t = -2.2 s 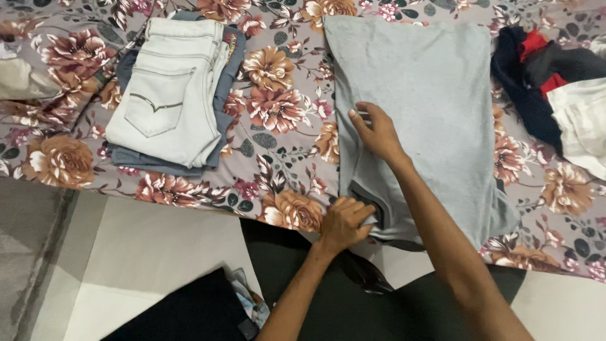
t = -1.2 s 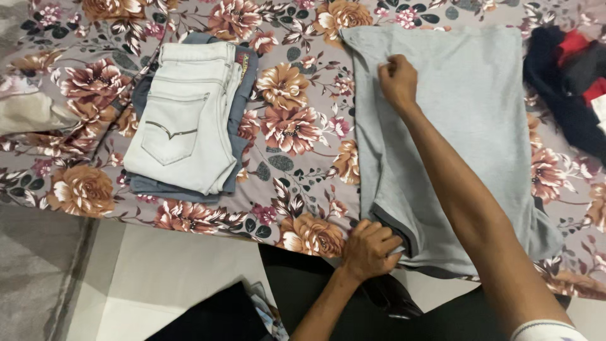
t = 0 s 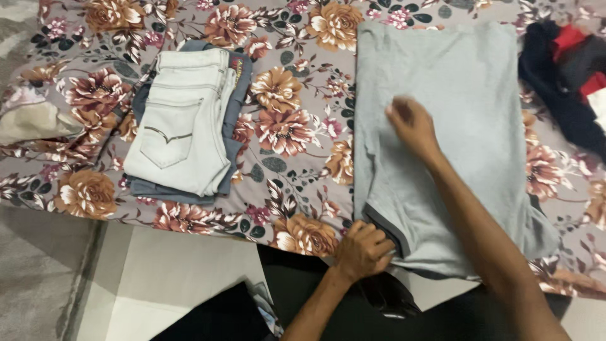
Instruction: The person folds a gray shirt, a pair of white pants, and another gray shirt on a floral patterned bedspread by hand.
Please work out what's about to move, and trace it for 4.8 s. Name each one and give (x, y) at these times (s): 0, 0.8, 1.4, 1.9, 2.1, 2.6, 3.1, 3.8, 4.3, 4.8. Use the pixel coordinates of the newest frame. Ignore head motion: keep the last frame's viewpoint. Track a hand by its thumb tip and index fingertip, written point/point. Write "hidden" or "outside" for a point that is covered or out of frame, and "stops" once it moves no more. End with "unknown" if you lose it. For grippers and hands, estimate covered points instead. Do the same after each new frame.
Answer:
gray t-shirt with dark trim: (441, 147) (438, 152) (433, 147) (430, 147) (426, 146) (430, 149) (426, 149) (424, 147) (431, 142) (429, 149)
left hand: (390, 254)/(389, 248) (387, 252)/(393, 226) (372, 245)/(380, 234) (367, 258)/(376, 247) (368, 256)/(375, 240) (357, 251)/(373, 236) (362, 254)/(372, 239) (361, 254)/(372, 237) stops
right hand: (390, 111)/(395, 103) (406, 210)/(403, 196) (420, 223)/(427, 205) (425, 228)/(432, 213) (425, 219)/(425, 208) (425, 202)/(436, 183) (418, 206)/(428, 193) (420, 207)/(426, 196) (439, 213)/(445, 204) (527, 244)/(546, 242)

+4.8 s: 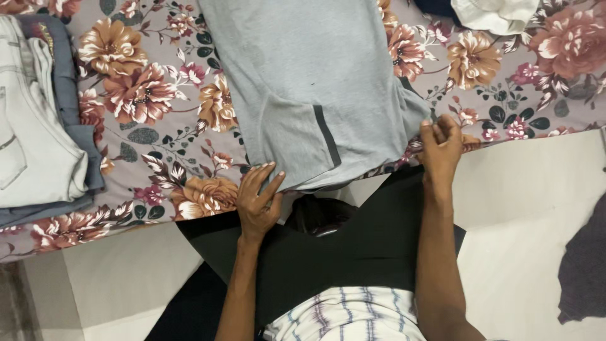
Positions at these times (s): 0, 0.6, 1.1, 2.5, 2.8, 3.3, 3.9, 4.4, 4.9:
gray t-shirt with dark trim: (309, 62) (308, 63) (293, 54) (284, 63) (277, 66) (284, 66) (295, 90) (291, 71) (294, 75)
left hand: (277, 190)/(282, 172) (277, 190)/(282, 173) (283, 191)/(282, 173) (294, 137)/(293, 137) (309, 146)/(297, 137) (331, 151)/(308, 135) (330, 159)/(317, 151) (334, 157)/(321, 147) (342, 153)/(328, 150)
right hand: (426, 124)/(443, 116) (447, 103)/(466, 94) (286, 198)/(287, 174) (380, 167)/(379, 150) (382, 172)/(379, 154) (363, 54)/(366, 40) outside outside outside

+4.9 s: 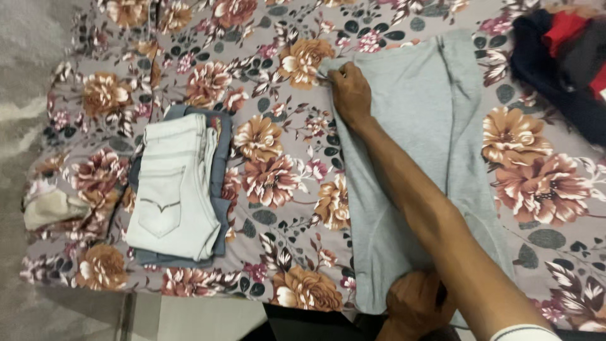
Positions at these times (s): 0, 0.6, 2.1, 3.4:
gray t-shirt with dark trim: (415, 175) (419, 163) (419, 167) (421, 190)
right hand: (335, 82)/(333, 76) (331, 81)/(328, 75) (364, 56)/(372, 46) (497, 236)/(499, 208)

